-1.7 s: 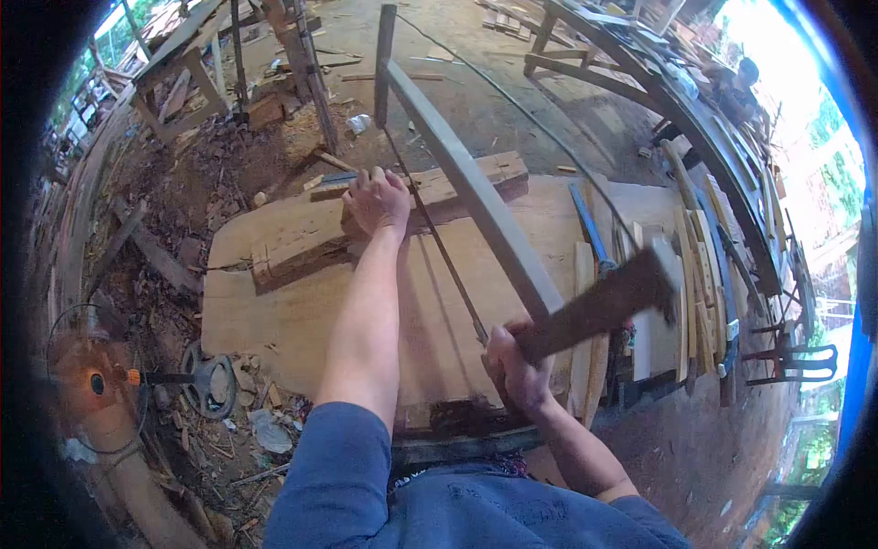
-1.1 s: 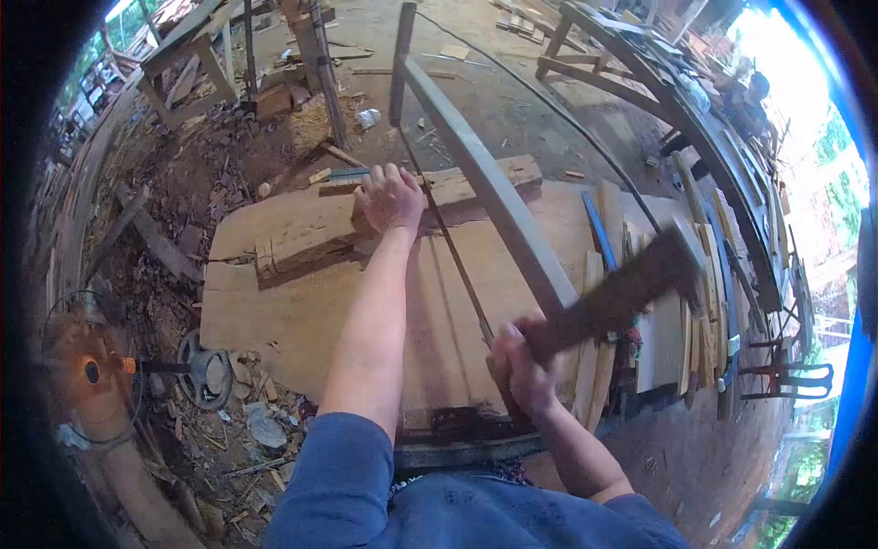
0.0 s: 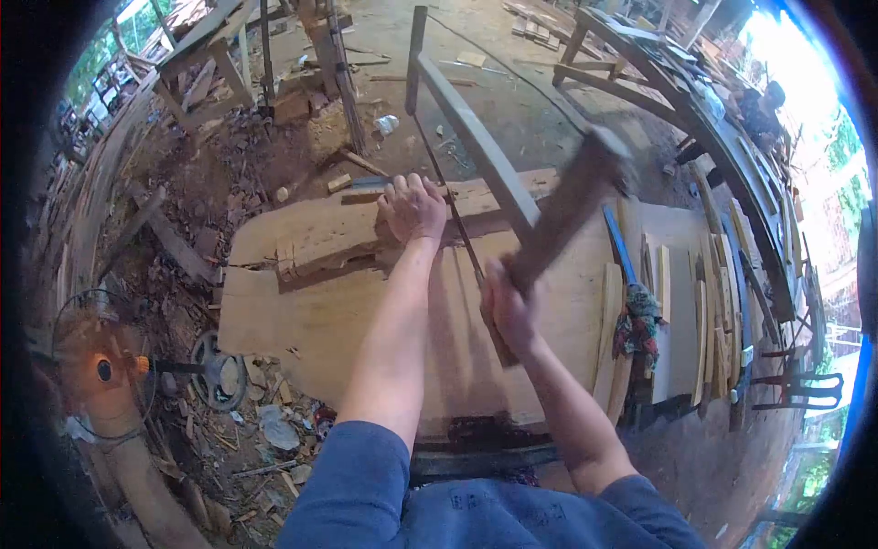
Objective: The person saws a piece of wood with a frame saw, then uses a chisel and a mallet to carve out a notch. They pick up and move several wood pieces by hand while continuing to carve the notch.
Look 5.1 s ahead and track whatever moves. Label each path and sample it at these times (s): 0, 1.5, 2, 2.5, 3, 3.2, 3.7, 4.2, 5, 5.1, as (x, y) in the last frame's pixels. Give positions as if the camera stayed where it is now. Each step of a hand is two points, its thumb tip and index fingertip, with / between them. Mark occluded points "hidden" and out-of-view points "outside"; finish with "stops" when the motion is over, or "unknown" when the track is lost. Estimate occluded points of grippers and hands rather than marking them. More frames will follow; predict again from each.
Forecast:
wooden frame saw: (477, 144) (481, 139) (491, 144) (479, 146) (483, 156) (483, 153) (451, 138) (447, 137) (469, 163) (443, 115)
long wood block with split end: (357, 239) (357, 238) (356, 238) (358, 236) (360, 232) (358, 235) (340, 228) stops
left hand: (427, 180)/(418, 186) (428, 180)/(420, 188) (428, 182)/(420, 188) (428, 178)/(419, 183) (434, 180)/(423, 192) (434, 176)/(422, 197) (413, 163)/(405, 171) (408, 167)/(395, 182) stops
right hand: (491, 268)/(495, 286) (501, 247)/(501, 265) (504, 260)/(506, 278) (495, 277)/(499, 283) (491, 299)/(493, 316) (493, 298)/(494, 320) (464, 278)/(467, 296) (471, 277)/(475, 292) (490, 308)/(499, 329) (470, 237)/(477, 257)

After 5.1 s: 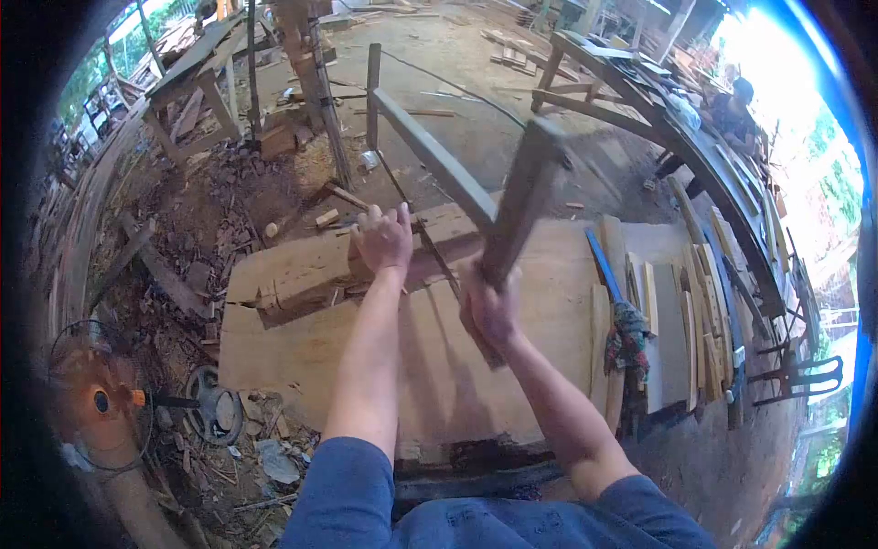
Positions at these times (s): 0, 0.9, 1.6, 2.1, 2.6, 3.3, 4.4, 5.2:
wooden frame saw: (434, 158) (446, 174) (417, 174) (405, 151) (421, 164) (444, 181) (451, 173) (465, 170)
right hand: (463, 273)/(471, 290) (478, 285)/(482, 305) (447, 297)/(454, 308) (428, 229)/(436, 243) (440, 264)/(451, 277) (473, 312)/(475, 325) (467, 312)/(469, 292) (471, 297)/(484, 308)

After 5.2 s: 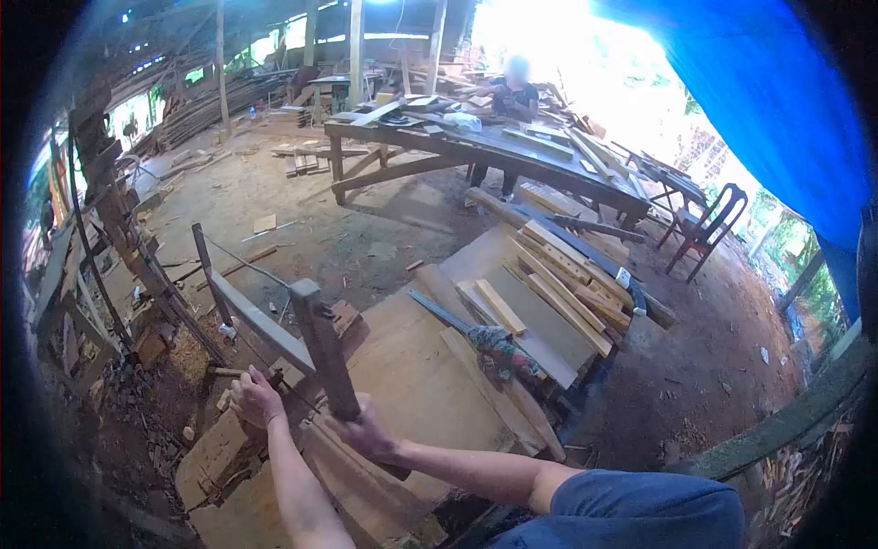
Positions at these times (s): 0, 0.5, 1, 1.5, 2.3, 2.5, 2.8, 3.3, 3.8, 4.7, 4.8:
wooden frame saw: (261, 327) (261, 331) (268, 331) (264, 332) (283, 339) (292, 340) (325, 369) (419, 384) (567, 301) (571, 279) (568, 280)
long wood block with split end: (233, 439) (234, 442) (234, 436) (235, 437) (239, 442) (237, 442) (266, 478) (284, 490) (291, 490) stops
left hand: (252, 368)/(251, 381) (252, 368)/(253, 378) (254, 367)/(253, 381) (254, 366)/(253, 378) (252, 372)/(255, 385) (260, 377)/(257, 389) (302, 418)/(295, 428) (343, 458)/(305, 439) (356, 460)/(321, 444) (353, 471)/(334, 456) (355, 472)/(336, 457)
right hand: (323, 415)/(339, 416) (331, 426)/(345, 428) (332, 425)/(350, 431) (331, 429)/(343, 434) (353, 445)/(364, 454) (379, 450)/(396, 460) (441, 487)/(453, 489) (539, 499)/(541, 500) (631, 436)/(632, 435) (624, 355)/(625, 363) (620, 357)/(619, 365)

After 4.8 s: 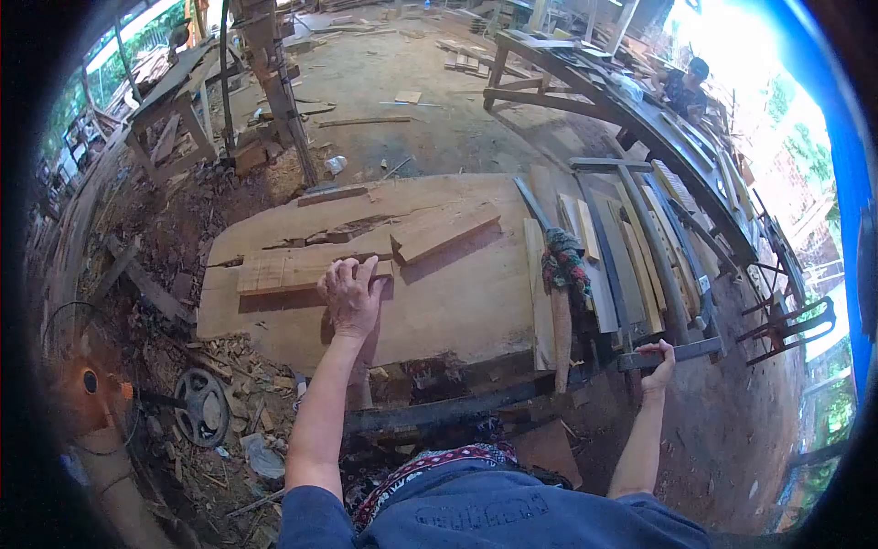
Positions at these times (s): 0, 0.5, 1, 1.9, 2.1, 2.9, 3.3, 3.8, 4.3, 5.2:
long wood block with split end: (313, 269) (305, 296) (304, 299) (306, 299) (307, 302) (318, 297) (320, 291) (350, 313) (346, 294) (344, 286)
short rough wood block: (446, 231) (446, 231) (446, 231) (435, 232) (468, 257) (486, 314) (485, 317) (492, 312) stops
left hand: (380, 283)/(373, 259) (382, 283)/(366, 267) (362, 298)/(336, 269) (360, 294)/(330, 265) (361, 295)/(331, 265) (326, 317)/(294, 278) (326, 320)/(293, 282) (351, 330)/(329, 309) (337, 293)/(328, 290) (335, 271)/(325, 280)
right hand: (663, 340)/(658, 347) (663, 346)/(651, 346) (568, 317)/(581, 305) (436, 266)/(434, 207) (481, 259)/(454, 228) (474, 286)/(477, 301) (470, 292)/(490, 299) (473, 311)/(504, 278) stops

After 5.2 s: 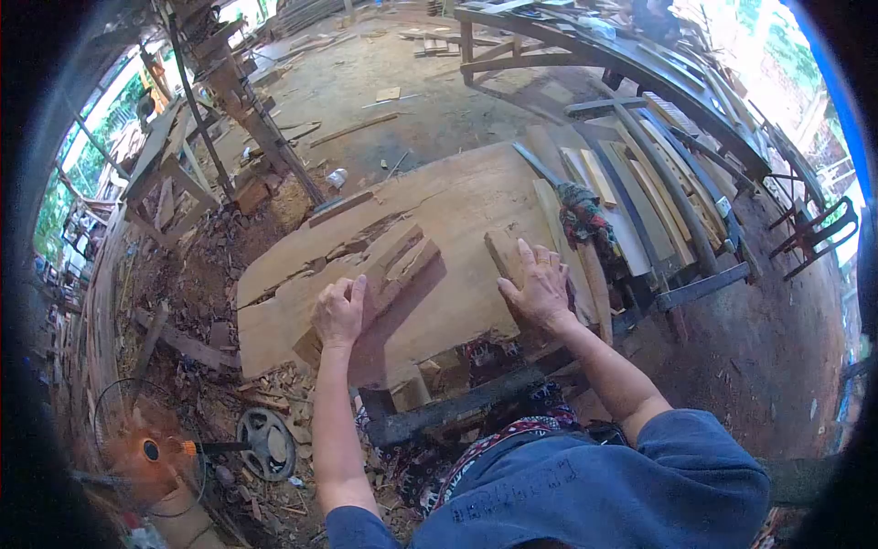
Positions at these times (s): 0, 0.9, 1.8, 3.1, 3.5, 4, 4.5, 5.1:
long wood block with split end: (373, 291) (355, 345) (423, 404) stops
wooden-handled chisel: hidden hidden hidden hidden hidden (610, 260) (611, 279) (445, 375)
patterned cloth rag: (583, 217) (583, 217) (583, 217) (583, 217) (583, 217) (586, 218) (565, 232) (557, 233)
left hand: (361, 279)/(353, 290) (327, 347)/(345, 343) (426, 421)/(427, 410) (440, 431)/(428, 389) (446, 427)/(427, 389) (447, 427)/(426, 391) (498, 412)/(459, 368) (432, 351)/(443, 362)
right hand: (504, 283)/(525, 242) (518, 281)/(527, 256) (503, 372)/(503, 351) (540, 347)/(542, 325) (608, 252)/(619, 245) (600, 255)/(614, 254) (612, 310)/(617, 299) (543, 366)/(543, 350)

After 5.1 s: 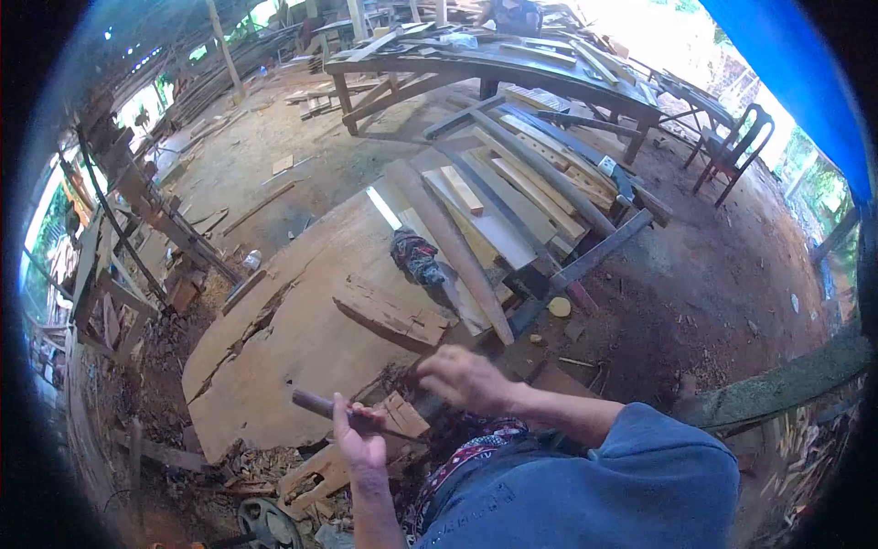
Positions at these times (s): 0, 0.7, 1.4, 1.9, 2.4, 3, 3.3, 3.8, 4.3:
wooden frame saw: (546, 167) (546, 167) (546, 167) (546, 167) (548, 174) (537, 157) (535, 163) (530, 157) (530, 157)
wooden-handled chisel: (350, 416) (339, 440) (347, 443) (349, 435) (365, 405) (363, 415) stops
left hand: (331, 398)/(344, 405) (318, 417)/(326, 426) (328, 420)/(338, 431) (331, 411)/(340, 420) (349, 383)/(358, 390) (346, 393)/(357, 399) (348, 395)/(358, 401) (350, 398)/(360, 403) (356, 398)/(358, 401)
right hand: (428, 385)/(425, 371) (483, 302)/(498, 275) (452, 308)/(461, 280) (515, 252)/(523, 250) (613, 232)/(604, 237) (611, 206)/(604, 219) (618, 204)/(609, 215) (591, 202)/(616, 191) (547, 191)/(553, 184)

